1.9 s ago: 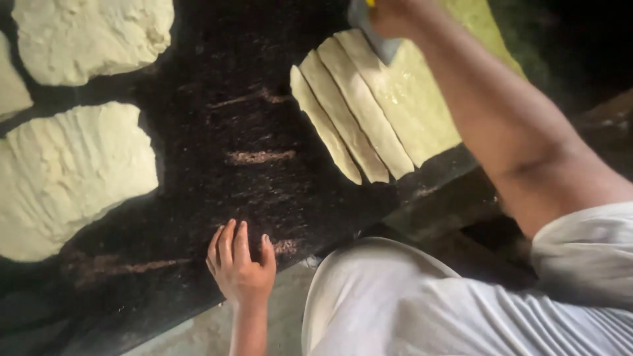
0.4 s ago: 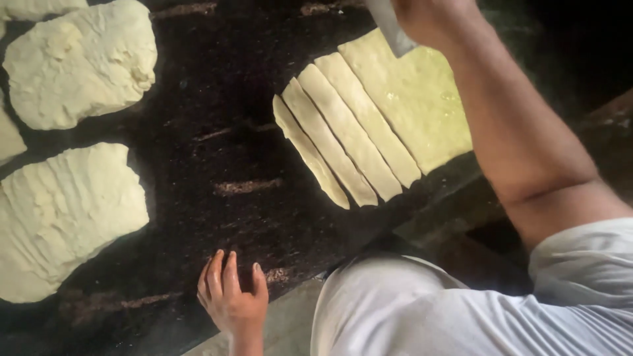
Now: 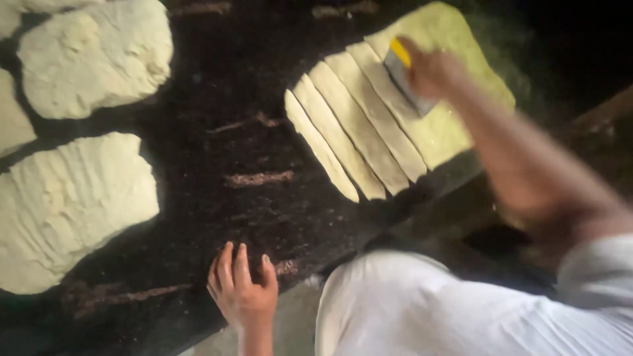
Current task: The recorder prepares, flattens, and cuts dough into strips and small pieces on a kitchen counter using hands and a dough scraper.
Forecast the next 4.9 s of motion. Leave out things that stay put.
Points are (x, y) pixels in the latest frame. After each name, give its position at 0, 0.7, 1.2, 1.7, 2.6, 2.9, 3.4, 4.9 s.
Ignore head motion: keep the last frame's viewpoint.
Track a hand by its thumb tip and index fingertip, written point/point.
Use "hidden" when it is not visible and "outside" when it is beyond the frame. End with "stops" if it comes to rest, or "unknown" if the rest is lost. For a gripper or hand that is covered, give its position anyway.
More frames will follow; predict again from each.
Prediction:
metal dough scraper with yellow handle: (407, 77) (453, 140) (440, 57) (406, 39) (469, 126) (533, 68) (430, 24) (521, 53)
left hand: (262, 255)/(242, 244) (266, 256)/(248, 242) (262, 260)/(244, 246) (267, 261)/(247, 247) (268, 256)/(252, 246) (265, 256)/(251, 245) (285, 245)/(261, 231) (284, 247)/(270, 233)
right hand: (405, 59)/(397, 26) (447, 131)/(449, 99) (447, 50)/(455, 16) (408, 34)/(401, 20) (468, 123)/(465, 90) (506, 77)/(522, 44) (434, 12)/(438, 11) (534, 41)/(538, 42)

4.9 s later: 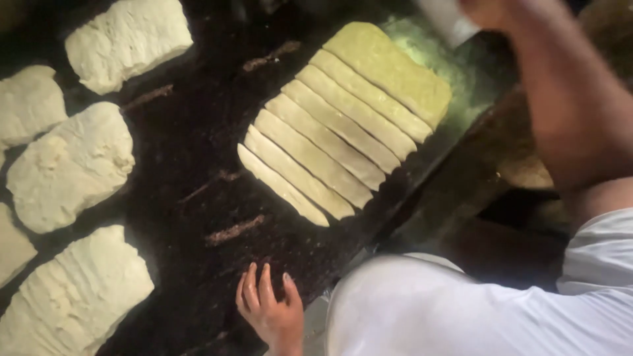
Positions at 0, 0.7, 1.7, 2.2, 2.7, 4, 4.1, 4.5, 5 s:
metal dough scraper with yellow handle: (448, 20) (385, 31) (431, 90) outside (400, 10) (498, 136) (491, 144) (306, 111) (309, 114)
left hand: (285, 276)/(268, 266) (284, 274)/(268, 267) (274, 265)/(259, 257) (284, 263)/(268, 257) (287, 262)/(268, 258) (283, 262)/(267, 254) (284, 261)/(268, 252) (282, 259)/(264, 253) (356, 210)/(341, 197)
right hand: (454, 6)/(460, 4) (390, 31)/(371, 15) (430, 86)/(423, 52) outside outside (498, 120)/(507, 92) (492, 122)/(500, 106) (383, 70)/(371, 66) (351, 51)/(341, 35)

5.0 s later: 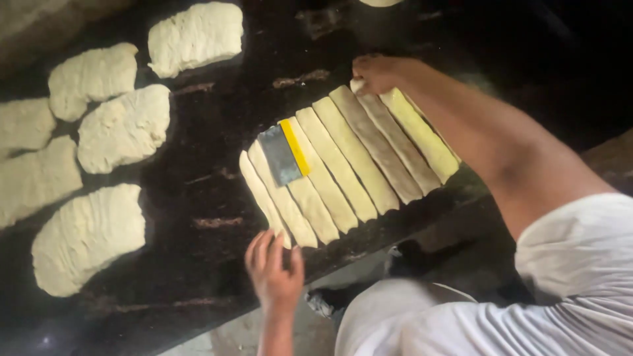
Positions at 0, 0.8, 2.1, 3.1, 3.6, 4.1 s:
long dough strip: (398, 138) (448, 193) (438, 188) (437, 183) (419, 193) (410, 201)
left hand: (295, 249)/(283, 234) (366, 232)/(371, 228) (387, 214)/(389, 218) (379, 215)/(381, 220) (369, 222)/(372, 225) (359, 235)/(357, 224)
right hand: (361, 97)/(356, 80) (538, 160)/(541, 141) (509, 159)/(509, 134) (446, 196)/(448, 173) (427, 206)/(429, 188) (399, 230)/(397, 202)

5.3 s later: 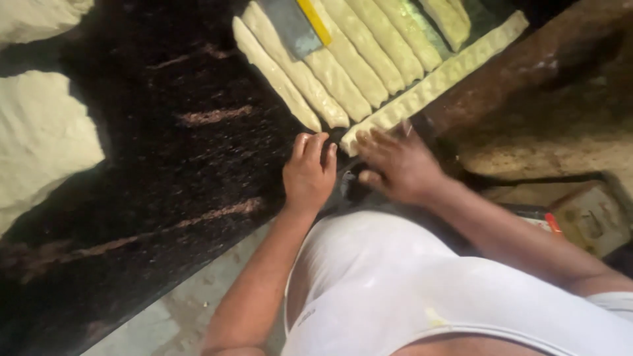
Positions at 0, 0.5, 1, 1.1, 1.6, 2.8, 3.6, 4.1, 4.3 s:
metal dough scraper with yellow handle: (297, 25) (297, 25) (278, 21) (301, 27) (407, 136) (501, 62) (565, 20) (453, 6) outside
left hand: (335, 143)/(327, 133) (328, 142)/(325, 134) (335, 162)/(323, 156) (337, 160)/(324, 156) (349, 155)/(340, 155) (358, 142)/(352, 140) (354, 143)/(348, 140) (355, 153)/(346, 145) (348, 154)/(336, 147)
right hand: (365, 177)/(358, 136) (362, 145)/(351, 130) (274, 13)/outside (302, 10)/outside (400, 137)/(409, 94) (501, 55)/(509, 28) (530, 12)/(547, 3) unknown

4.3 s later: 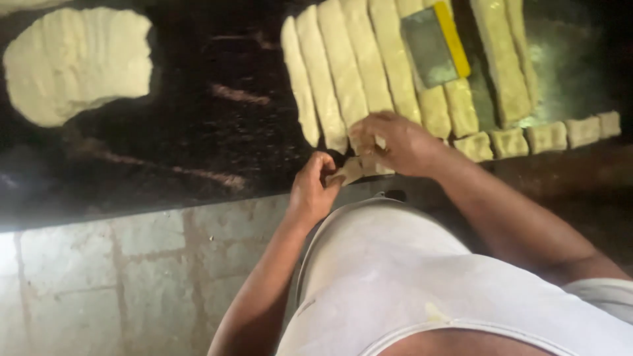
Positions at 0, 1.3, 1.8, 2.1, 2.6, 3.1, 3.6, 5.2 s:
small dough piece: (347, 172) (286, 148) (321, 163) (332, 166) (303, 162) (304, 182) (296, 173) (296, 173)
left hand: (339, 177)/(329, 166) (289, 158)/(303, 148) (306, 174)/(310, 169) (323, 190)/(307, 181) (304, 166)/(318, 156) (293, 170)/(301, 151) (199, 163)/(190, 143) (213, 168)/(195, 163)
right hand: (365, 144)/(358, 123) (300, 167)/(296, 148) (322, 161)/(320, 156) (340, 164)/(338, 150) (321, 178)/(313, 177) (308, 181)/(296, 168) (323, 132)/(320, 120) outside

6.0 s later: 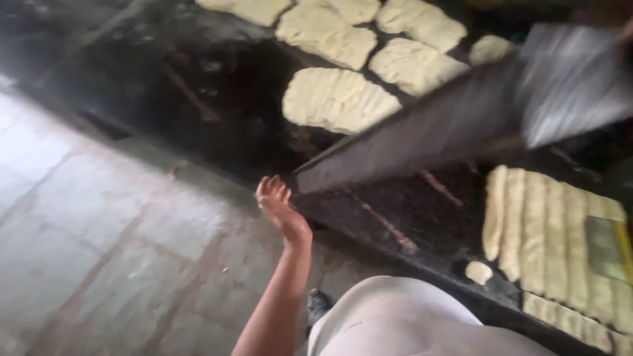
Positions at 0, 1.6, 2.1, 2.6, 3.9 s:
black metal baking tray: (445, 124) hidden hidden (298, 175) (197, 168)
right hand: (622, 119)/(603, 115) outside unknown

